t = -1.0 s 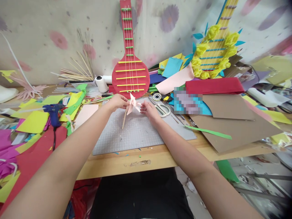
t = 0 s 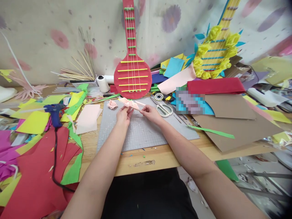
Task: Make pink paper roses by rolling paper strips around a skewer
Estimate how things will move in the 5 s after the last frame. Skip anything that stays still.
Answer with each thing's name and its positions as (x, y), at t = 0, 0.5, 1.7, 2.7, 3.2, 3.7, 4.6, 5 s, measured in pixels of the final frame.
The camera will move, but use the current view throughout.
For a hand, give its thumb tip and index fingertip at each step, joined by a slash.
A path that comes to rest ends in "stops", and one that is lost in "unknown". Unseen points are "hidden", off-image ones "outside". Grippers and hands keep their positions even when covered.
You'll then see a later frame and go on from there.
pink paper flower cutout: (129, 104) (130, 104) (134, 105) (137, 107) (138, 107) (140, 106) (132, 103) (132, 102)
wooden skewer: (136, 109) (137, 110) (145, 119) (139, 123) (141, 125) (145, 123) (137, 111) (137, 110)
left hand: (129, 106)/(127, 104) (129, 105)/(127, 105) (134, 109)/(134, 107) (137, 110)/(139, 107) (138, 109)/(139, 106) (137, 108)/(135, 108) (130, 106)/(120, 108) (130, 107)/(121, 108)
right hand: (139, 111)/(142, 112) (139, 110)/(142, 114) (141, 109)/(141, 106) (141, 109)/(144, 108) (141, 108)/(143, 107) (141, 108)/(142, 108) (137, 114)/(142, 116) (138, 113)/(142, 115)

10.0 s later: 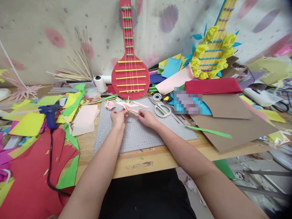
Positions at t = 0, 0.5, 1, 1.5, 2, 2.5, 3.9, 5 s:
left hand: (126, 110)/(117, 109) (126, 109)/(117, 109) (129, 110)/(121, 107) (127, 110)/(123, 107) (128, 110)/(125, 108) stops
right hand: (136, 115)/(139, 118) (136, 114)/(139, 117) (137, 113)/(138, 116) (138, 112)/(138, 115) (140, 110)/(140, 114) (140, 110)/(140, 115) (134, 110)/(136, 109) (134, 111)/(135, 109)

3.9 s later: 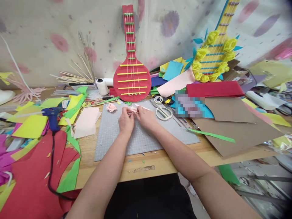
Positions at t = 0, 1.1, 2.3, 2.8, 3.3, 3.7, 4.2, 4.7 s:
pink paper flower cutout: (133, 109) (134, 108) (135, 110) (138, 108) (138, 109) (138, 110) (139, 108) (140, 106)
left hand: (132, 113)/(130, 111) (133, 114)/(127, 111) (129, 113)/(125, 107) (136, 114)/(132, 110) (133, 115)/(131, 111) (131, 115)/(128, 110) (134, 117)/(136, 110) (136, 113)/(139, 112)
right hand: (136, 113)/(137, 111) (136, 113)/(137, 112) (138, 115)/(140, 116) (142, 112)/(143, 113) (141, 113)/(142, 114) (144, 112)/(144, 113) stops

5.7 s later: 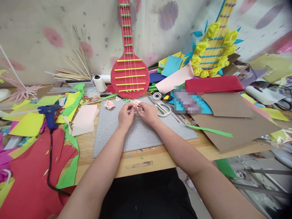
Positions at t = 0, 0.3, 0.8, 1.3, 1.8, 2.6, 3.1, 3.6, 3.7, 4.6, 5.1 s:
pink paper flower cutout: (136, 104) (135, 104) (136, 104) (138, 106) (137, 107) (136, 110) (135, 110) (134, 111) (134, 110) (135, 109) (135, 108)
wooden skewer: hidden hidden hidden hidden hidden hidden hidden (137, 111) (137, 111) (133, 111) (130, 111)
right hand: (137, 108)/(138, 106) (136, 108)/(138, 107) (140, 108)/(139, 107) (141, 109)/(139, 108) (140, 110)/(138, 109) (140, 112)/(137, 110) (137, 111)/(136, 111) (136, 113)/(135, 112) (137, 112)/(135, 112) (137, 111)/(136, 110) (136, 110)/(136, 110)

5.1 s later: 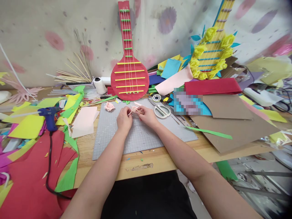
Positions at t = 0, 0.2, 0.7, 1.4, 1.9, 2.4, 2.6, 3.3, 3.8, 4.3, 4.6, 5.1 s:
wooden skewer: (130, 113) (130, 113) (131, 113) (132, 114) (133, 114) (129, 110) (133, 99) hidden hidden hidden hidden hidden
left hand: (129, 113)/(131, 112) (129, 113)/(130, 113) (131, 113)/(131, 112) (132, 114)/(134, 114) (133, 115)/(134, 114) (132, 109)/(129, 110) (133, 112)/(131, 110) (137, 115)/(137, 106) (133, 115)/(134, 104) (135, 117)/(135, 105) stops
right hand: (136, 112)/(136, 112) (139, 109)/(140, 110) (136, 114)/(138, 115) (139, 109)/(141, 112) (141, 108)/(143, 112) (137, 111)/(140, 113) (139, 110)/(141, 112) (142, 112)/(143, 113) stops

